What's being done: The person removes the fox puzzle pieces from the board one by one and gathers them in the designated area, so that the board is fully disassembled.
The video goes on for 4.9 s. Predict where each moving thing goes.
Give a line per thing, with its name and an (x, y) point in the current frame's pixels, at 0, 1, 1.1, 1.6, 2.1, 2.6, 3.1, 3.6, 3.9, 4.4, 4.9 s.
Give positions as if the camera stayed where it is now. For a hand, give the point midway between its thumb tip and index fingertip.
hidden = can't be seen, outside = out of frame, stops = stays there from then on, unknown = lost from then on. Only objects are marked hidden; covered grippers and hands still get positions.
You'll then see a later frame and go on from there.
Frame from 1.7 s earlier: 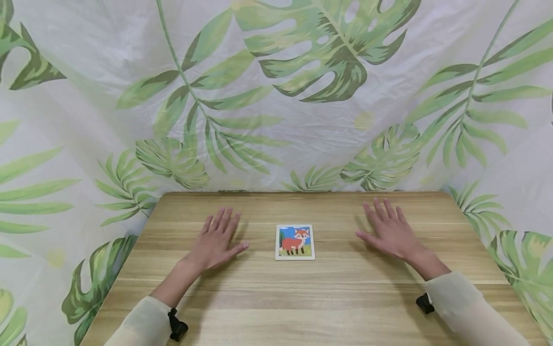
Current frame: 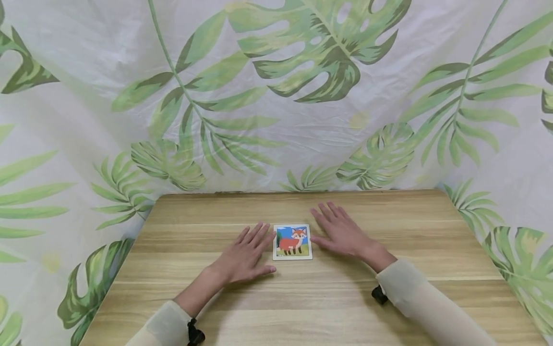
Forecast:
left hand: (266, 248) (274, 260) (275, 261) (275, 266) stops
right hand: (301, 222) (286, 220) (285, 220) (280, 222) (277, 225) (274, 227) stops

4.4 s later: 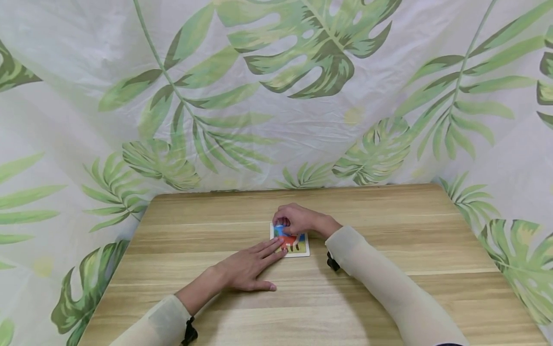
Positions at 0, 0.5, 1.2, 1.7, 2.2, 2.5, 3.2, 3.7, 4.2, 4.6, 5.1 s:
puzzle piece with blue sky, cloud and treetop: (278, 231) (279, 231) (279, 230) (278, 230) (278, 229) (279, 230) (279, 229) (279, 228) (281, 226) (288, 227) (301, 227)
right hand: (269, 226) (269, 227) (270, 227) (270, 226) (269, 227) (270, 227) (269, 227) (269, 226) (270, 223) (277, 223) (291, 223)

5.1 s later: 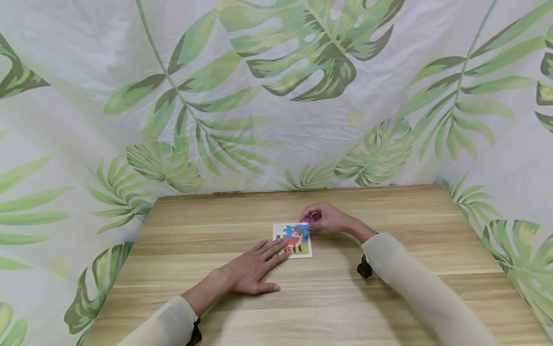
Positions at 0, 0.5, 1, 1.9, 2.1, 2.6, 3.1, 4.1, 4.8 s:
puzzle piece with blue sky, cloud and treetop: (303, 229) (320, 228) (336, 230) (340, 230) stops
right hand: (293, 225) (309, 225) (323, 226) (329, 228) (329, 228) (329, 225) (310, 225) (281, 230) (280, 230)

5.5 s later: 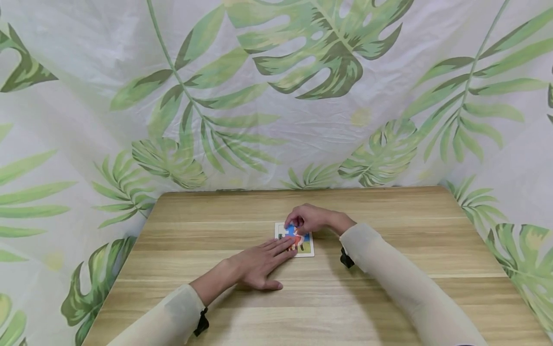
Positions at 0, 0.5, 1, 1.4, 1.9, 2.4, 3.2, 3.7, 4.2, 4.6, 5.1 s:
puzzle piece with blue sky and fox ear: (292, 230) (293, 229) (293, 229) (292, 229) (292, 229) (292, 226) (305, 224) (320, 225) (335, 226) (345, 227) (357, 227)
right hand: (282, 229) (282, 229) (282, 229) (282, 228) (282, 228) (281, 224) (295, 222) (309, 222) (323, 223) (333, 224) (344, 225)

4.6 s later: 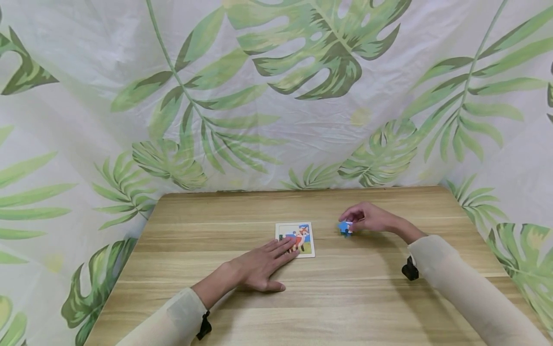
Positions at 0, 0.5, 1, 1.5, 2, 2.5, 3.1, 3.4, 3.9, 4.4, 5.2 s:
puzzle piece with blue sky and fox ear: (346, 227) (357, 227) (362, 231) stops
right hand: (333, 224) (344, 225) (351, 229) (352, 229) (352, 230) (352, 229) (333, 227) (323, 226) (310, 226) (298, 227) (293, 229)

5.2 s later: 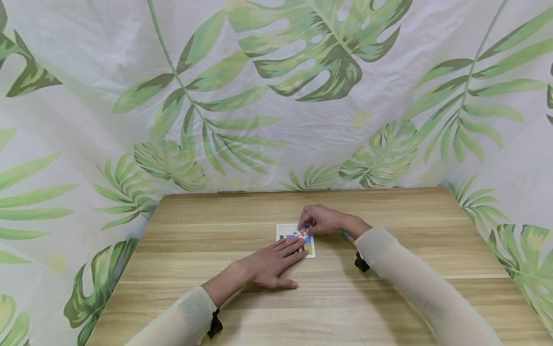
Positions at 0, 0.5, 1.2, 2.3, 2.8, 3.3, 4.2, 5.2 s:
puzzle piece with fox face: (304, 231) (305, 230) (305, 229) (303, 229) (306, 227) (314, 224) (334, 225) (361, 228)
right hand: (293, 230) (293, 232) (293, 230) (290, 228) (292, 225) (301, 221) (320, 221) (347, 225)

